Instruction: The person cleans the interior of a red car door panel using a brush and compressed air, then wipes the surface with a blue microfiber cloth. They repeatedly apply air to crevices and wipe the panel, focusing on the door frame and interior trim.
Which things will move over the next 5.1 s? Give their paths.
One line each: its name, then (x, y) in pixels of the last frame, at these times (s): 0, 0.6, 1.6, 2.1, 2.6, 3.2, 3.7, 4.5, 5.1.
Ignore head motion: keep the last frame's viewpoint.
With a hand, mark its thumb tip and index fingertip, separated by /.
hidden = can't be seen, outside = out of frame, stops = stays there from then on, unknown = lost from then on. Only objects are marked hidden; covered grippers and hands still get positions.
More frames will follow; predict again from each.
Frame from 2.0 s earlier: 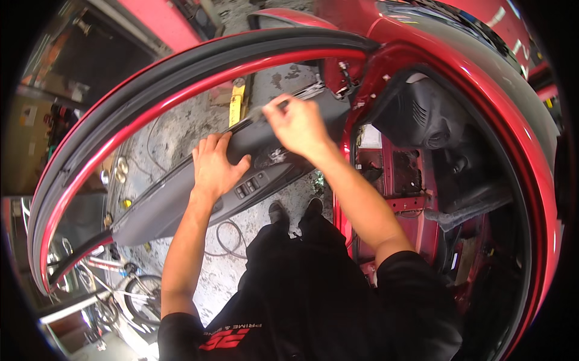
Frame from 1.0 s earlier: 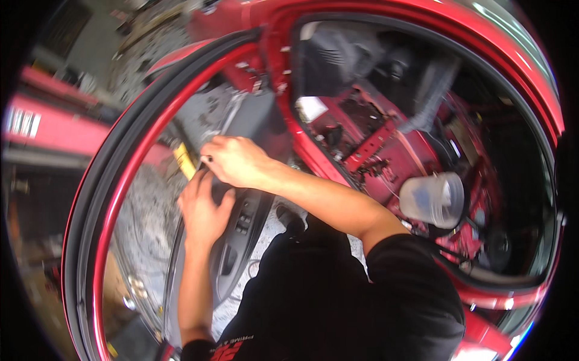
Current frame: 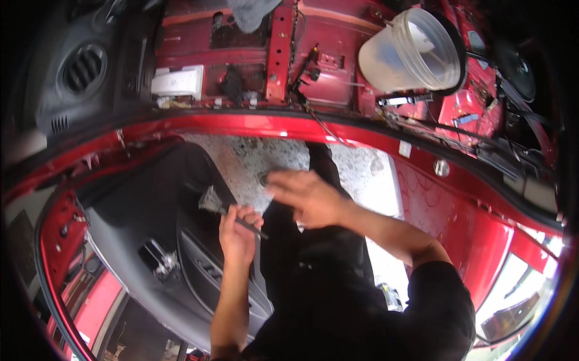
black-handled detailing brush: (230, 213) (266, 242) (256, 289) (230, 309) (227, 308) (227, 308) (233, 309) (242, 313) (236, 313)
yellow-tipped compressed air gun with hose: (305, 72) (304, 73) (205, 187) (59, 206) (63, 215) (72, 237) (85, 259) (109, 298) (83, 258)
left hand: (228, 208)/(239, 207) (265, 235)/(273, 236) (258, 286)/(264, 285) (233, 307)/(239, 303) (229, 306)/(234, 303) (228, 306)/(235, 304) (234, 308)/(240, 305) (241, 312)/(246, 308) (238, 312)/(240, 306)
right hand: (299, 208)/(273, 191) (293, 101)/(310, 80) (287, 303)/(238, 218) (42, 250)/(50, 220) (48, 252)/(54, 217) (58, 277)/(59, 245) (75, 299)/(74, 269) (104, 337)/(102, 314) (72, 303)/(68, 276)

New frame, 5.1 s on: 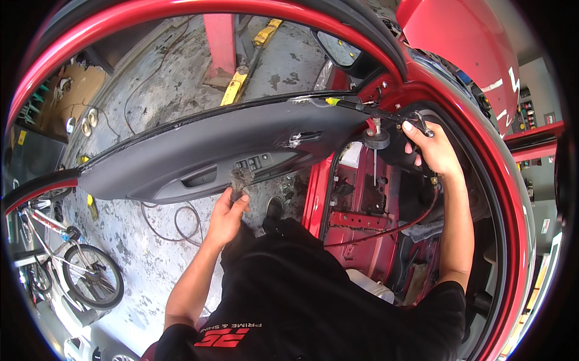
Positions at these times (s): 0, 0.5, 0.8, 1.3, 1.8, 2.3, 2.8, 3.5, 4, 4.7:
black-handled detailing brush: (237, 191) (231, 199) (224, 203) (206, 210) (187, 220) (155, 231) (142, 233) (144, 229) (149, 217) (182, 187)
yellow-tipped compressed air gun with hose: (376, 113) (343, 108) (308, 107) (245, 110) (172, 127) (112, 154) (95, 161) (99, 162) (164, 140) (346, 130)
left hand: (246, 197)/(247, 198) (239, 203)/(240, 205) (231, 208)/(233, 211) (214, 214)/(217, 218) (195, 223)/(199, 226) (161, 231)/(167, 232) (147, 234)/(152, 235) (150, 230)/(154, 230) (156, 219)/(160, 222) (190, 192)/(192, 192)
right hand: (403, 122)/(405, 136) (375, 115)/(378, 126) (343, 112)/(346, 119) (274, 109)/(286, 118) (189, 125)/(210, 127) (118, 154)/(143, 151) (99, 163)/(123, 158) (102, 166)/(131, 160) (176, 149)/(212, 150) (366, 147)/(369, 155)

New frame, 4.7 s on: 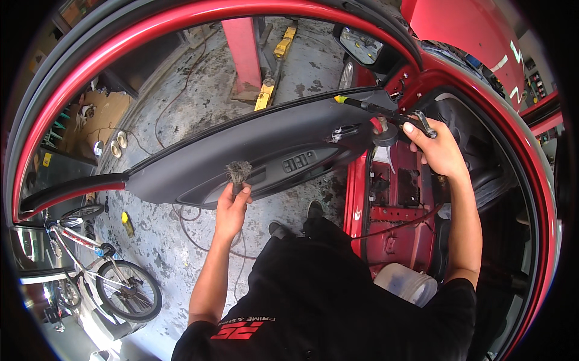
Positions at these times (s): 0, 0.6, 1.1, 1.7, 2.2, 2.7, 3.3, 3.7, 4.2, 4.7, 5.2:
black-handled detailing brush: (238, 183) (246, 158) (249, 113) (261, 119) (255, 110) (266, 123) (274, 123) (269, 115) (266, 114) (263, 116) (298, 110)
yellow-tipped compressed air gun with hose: (385, 114) (355, 111) (376, 110) (398, 127) (395, 127) (390, 128) (384, 127) (382, 125) (385, 124) (387, 120) (383, 117)
left hand: (247, 188)/(248, 188) (246, 166)/(239, 158) (254, 122)/(247, 116) (255, 115)/(263, 108) (264, 112)/(258, 104) (271, 129)/(270, 116) (273, 134)/(279, 120) (272, 118)/(271, 109) (272, 119)/(268, 111) (269, 117)/(266, 110) (294, 117)/(298, 106)
right hand: (404, 123)/(406, 133) (375, 122)/(376, 125) (397, 125)/(388, 115) (429, 143)/(413, 137) (431, 144)/(413, 139) (426, 143)/(407, 140) (421, 145)/(404, 141) (423, 143)/(403, 137) (424, 143)/(405, 136) (425, 138)/(406, 132) (422, 137)/(403, 130)

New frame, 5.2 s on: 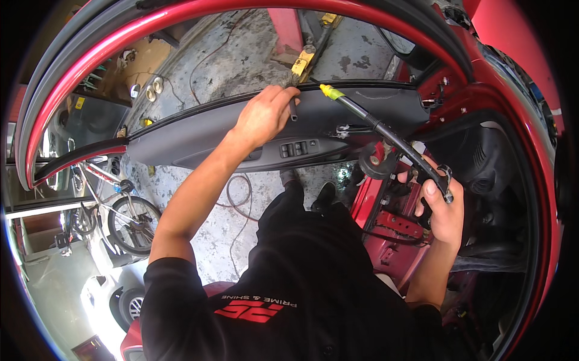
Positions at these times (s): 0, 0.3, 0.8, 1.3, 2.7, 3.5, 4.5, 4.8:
black-handled detailing brush: (291, 97) (278, 98) (402, 90) (397, 92) (393, 96) (402, 74) (407, 79) (364, 60)
yellow-tipped compressed air gun with hose: (387, 134) (422, 144) (446, 183) (447, 180) (458, 199) (456, 193) (451, 193) (449, 188)
left hand: (285, 105)/(291, 93) (283, 103)/(286, 93) (402, 94)/(404, 85) (392, 94)/(394, 87) (392, 99)/(401, 96) (402, 81)/(399, 77) (402, 85)/(399, 80) (370, 74)/(363, 69)
right hand: (428, 182)/(415, 158) (451, 191)/(439, 169) (461, 231)/(454, 210) (462, 230)/(456, 211) (466, 248)/(461, 229) (463, 239)/(459, 220) (458, 239)/(455, 219) (458, 234)/(455, 212)

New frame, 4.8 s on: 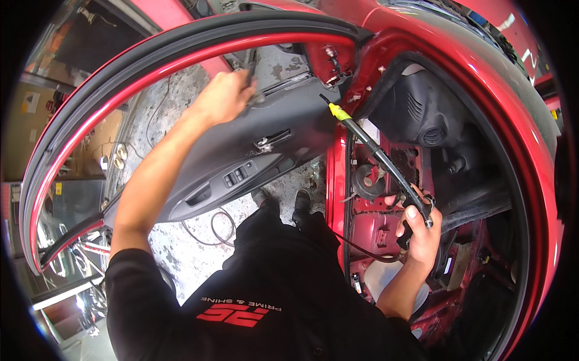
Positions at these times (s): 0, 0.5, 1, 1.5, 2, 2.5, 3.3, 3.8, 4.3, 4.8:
black-handled detailing brush: (250, 74) (235, 76) (134, 168) (97, 200) (102, 203) (102, 203) (104, 208) (113, 201) (202, 135) (223, 121)
yellow-tipped compressed air gun with hose: (382, 159) (357, 145) (358, 130) (370, 93) (335, 95) (306, 98) (254, 115) (237, 125) (311, 139) (332, 126)
left hand: (259, 84)/(254, 82) (247, 97)/(244, 92) (136, 172)/(133, 168) (95, 200)/(94, 196) (100, 203)/(98, 198) (100, 204)/(97, 197) (102, 209)/(99, 202) (116, 202)/(113, 196) (209, 141)/(205, 134) (225, 128)/(223, 120)
right hand: (408, 205)/(403, 181) (394, 193)/(387, 167) (397, 167)/(389, 145) (395, 109)/(400, 122) (364, 104)/(373, 117) (337, 107)/(354, 122) (280, 118)/(301, 127) (259, 131)/(280, 133) (350, 170)/(356, 147) (375, 159)/(372, 140)

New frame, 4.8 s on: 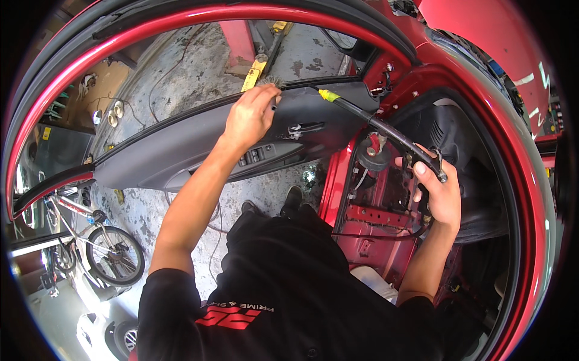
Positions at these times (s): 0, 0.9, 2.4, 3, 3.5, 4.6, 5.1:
black-handled detailing brush: (271, 95) (199, 105) (223, 92) (253, 83) (251, 91) (247, 94) (247, 104)
yellow-tipped compressed air gun with hose: (384, 128) (382, 121) (345, 107) stops
left hand: (270, 102)/(272, 94) (204, 102)/(197, 99) (225, 90)/(219, 85) (260, 84)/(253, 78) (260, 92)/(254, 84) (252, 97)/(249, 91) (251, 107)/(252, 100)
right hand: (418, 163)/(410, 148) (419, 158)/(409, 144) (372, 124)/(373, 131) (373, 124)/(375, 132) (373, 125)/(374, 134) (372, 126)/(373, 133) (375, 122)/(376, 129)

